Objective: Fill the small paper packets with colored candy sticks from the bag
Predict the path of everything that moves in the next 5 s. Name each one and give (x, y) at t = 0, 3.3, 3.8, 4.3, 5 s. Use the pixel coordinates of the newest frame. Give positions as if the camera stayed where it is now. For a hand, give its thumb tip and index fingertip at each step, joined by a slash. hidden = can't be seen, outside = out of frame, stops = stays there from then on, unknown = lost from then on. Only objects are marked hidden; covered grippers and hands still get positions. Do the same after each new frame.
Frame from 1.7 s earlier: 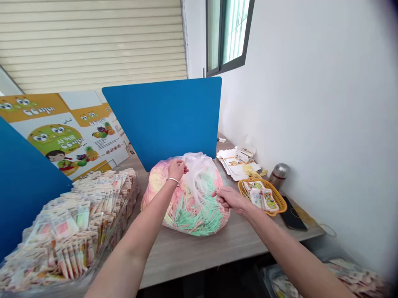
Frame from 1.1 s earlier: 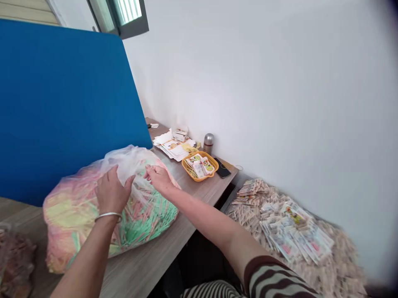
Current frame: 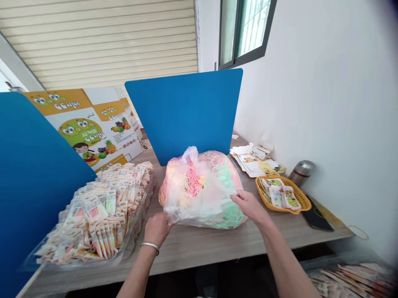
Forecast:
large clear plastic bag of candy sticks: (202, 190) (203, 181) stops
loose stack of printed paper packets: (275, 194) (275, 186) (279, 188) (277, 160) (201, 183)
right hand: (231, 197)/(233, 203) (284, 193)/(288, 179) (284, 190)/(278, 186) (280, 159)/(282, 159) (226, 178)/(221, 176)

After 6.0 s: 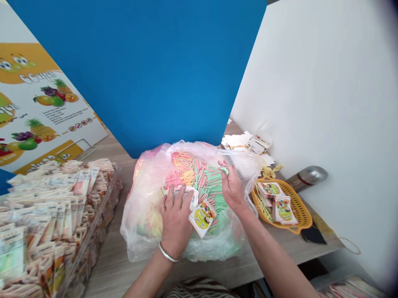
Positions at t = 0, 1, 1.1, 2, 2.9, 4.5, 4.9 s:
loose stack of printed paper packets: (188, 196) (190, 210) stops
thick stack of printed paper packets: hidden hidden hidden hidden hidden (169, 172) (150, 163)
paper packet with green cartoon print: (203, 218) (203, 218) (203, 218) (198, 221) (177, 215) (173, 199) (173, 199)
bunch of green candy sticks: (224, 171) (234, 193) (233, 197) (211, 198) hidden hidden hidden
left hand: (186, 207)/(193, 193) (204, 215)/(204, 214) (202, 212)/(205, 217) (204, 215)/(191, 217) (174, 200)/(179, 199) (121, 168)/(138, 158) (138, 189)/(131, 179)
right hand: (223, 172)/(218, 165) (222, 187)/(220, 195) (219, 194)/(219, 199) (214, 178)/(198, 185) (193, 196)/(188, 193) (157, 169)/(160, 170) (150, 162)/(152, 162)

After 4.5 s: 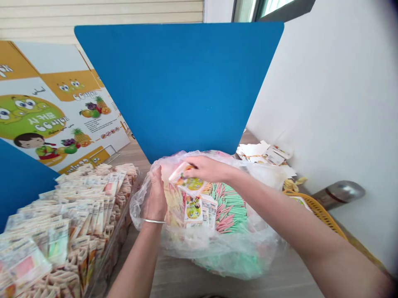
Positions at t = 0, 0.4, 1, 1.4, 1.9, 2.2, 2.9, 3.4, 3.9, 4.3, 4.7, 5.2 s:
thick stack of printed paper packets: (191, 178) (171, 168) (174, 169) stops
paper packet with green cartoon print: (193, 208) (193, 208) (193, 208) (193, 208) (193, 208) (193, 208) (193, 208) (186, 205) (183, 200) stops
small white printed packet: hidden hidden hidden hidden hidden hidden hidden (200, 224) (201, 222) (205, 216) stops
bunch of green candy sticks: hidden hidden hidden hidden (237, 189) (244, 187) (240, 201) (227, 203) (218, 212) (221, 212) (220, 202) (219, 202)
left hand: (149, 172)/(161, 164) (160, 192)/(154, 182) (195, 207)/(193, 199) (199, 209)/(198, 200) (216, 206)/(218, 197) (220, 203)/(220, 198) (216, 203)/(217, 194) (188, 205)/(184, 197) (195, 218)/(191, 223) (199, 212)/(203, 213) (203, 212)/(201, 222) (204, 213)/(201, 224)
right hand: (182, 174)/(185, 175) (172, 167)/(174, 168) (239, 200)/(230, 197) (237, 199)/(229, 195) (229, 190)/(221, 196) (240, 185)/(236, 189) (230, 193)/(222, 197) (215, 200)/(215, 204) (206, 211)/(208, 209) (209, 210)/(210, 215) (222, 183)/(206, 188) (221, 181)/(206, 187)

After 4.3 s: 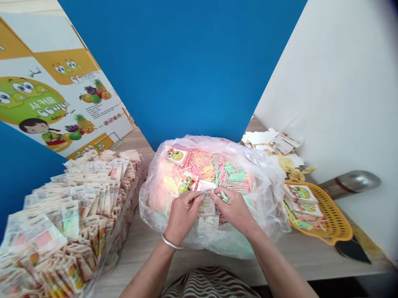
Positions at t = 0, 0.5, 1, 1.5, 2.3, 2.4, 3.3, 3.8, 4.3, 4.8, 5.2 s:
small white printed packet: (207, 200) (206, 199) (207, 200) (194, 191) (196, 201) (199, 212) (206, 182) (207, 198) (208, 201) (206, 201) (205, 196)
bunch of green candy sticks: (223, 197) (222, 188) (221, 187) (220, 198) (220, 199) (221, 203) (230, 188) (225, 196) (222, 191) (214, 196) hidden
left hand: (201, 197)/(205, 198) (204, 197)/(203, 206) (205, 198)/(202, 208) (190, 185)/(191, 183) (187, 186)/(190, 180) (195, 197)/(198, 188) (198, 194)/(197, 186) (205, 197)/(205, 203) (210, 206)/(201, 214) (210, 205)/(205, 212) (209, 198)/(212, 202)
right hand: (211, 195)/(212, 200) (226, 170)/(208, 174) (225, 167)/(209, 173) (204, 195)/(204, 198) (208, 202)/(216, 209) (213, 208)/(219, 215) (217, 182)/(218, 190) (210, 196)/(216, 207) (226, 170)/(209, 176) (214, 176)/(198, 184) (199, 191)/(197, 196)

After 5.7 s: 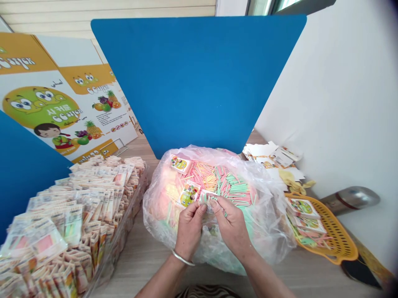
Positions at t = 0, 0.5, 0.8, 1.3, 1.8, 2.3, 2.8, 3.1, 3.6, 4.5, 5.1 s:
small white printed packet: (209, 207) (209, 204) (190, 196) (185, 190) stops
bunch of green candy sticks: hidden hidden hidden hidden hidden (231, 200) (252, 190) (233, 186) (240, 186) (230, 213) (233, 209)
left hand: (206, 206)/(209, 212) (206, 206)/(210, 216) (187, 196)/(193, 199) (181, 183)/(181, 175) (187, 189)/(186, 180) (210, 190)/(225, 191) (210, 215)/(206, 203) (213, 210)/(215, 203) (206, 213)/(203, 211) (210, 209)/(205, 217) (214, 212)/(212, 210)
right hand: (212, 201)/(202, 201) (212, 195)/(205, 191) (245, 182)/(242, 177) (240, 191)/(237, 189) (241, 184)/(235, 190) (219, 191)/(222, 203) (243, 185)/(240, 192) (232, 187)/(228, 184) (234, 186)/(230, 184) (214, 212)/(220, 219) (221, 206)/(217, 212)

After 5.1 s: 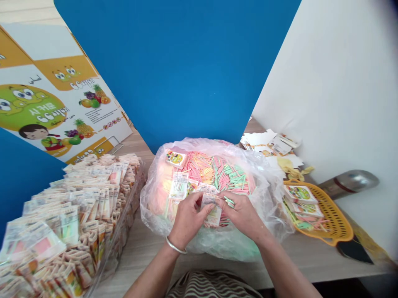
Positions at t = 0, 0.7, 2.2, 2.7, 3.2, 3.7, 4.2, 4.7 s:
small white printed packet: (210, 204) (207, 201) (182, 186) stops
small white printed packet: hidden hidden (199, 212) (200, 208) (200, 205) (204, 208) (205, 205) (204, 204)
bunch of green candy sticks: (229, 201) (215, 195) hidden hidden hidden hidden hidden hidden
bunch of green candy sticks: hidden hidden hidden (227, 193) (212, 197) (222, 205) (218, 194) (215, 195)
left hand: (211, 205)/(208, 203) (213, 206)/(206, 209) (179, 180)/(176, 171) (203, 190)/(215, 185) (200, 207)/(195, 200) (207, 204)/(203, 207) (211, 206)/(203, 210) (210, 206)/(203, 210)
right hand: (217, 199)/(214, 205) (213, 177)/(199, 184) (239, 172)/(236, 178) (218, 184)/(215, 194) (205, 196)/(205, 195) (211, 202)/(210, 205) (217, 175)/(202, 179) (217, 173)/(203, 181)

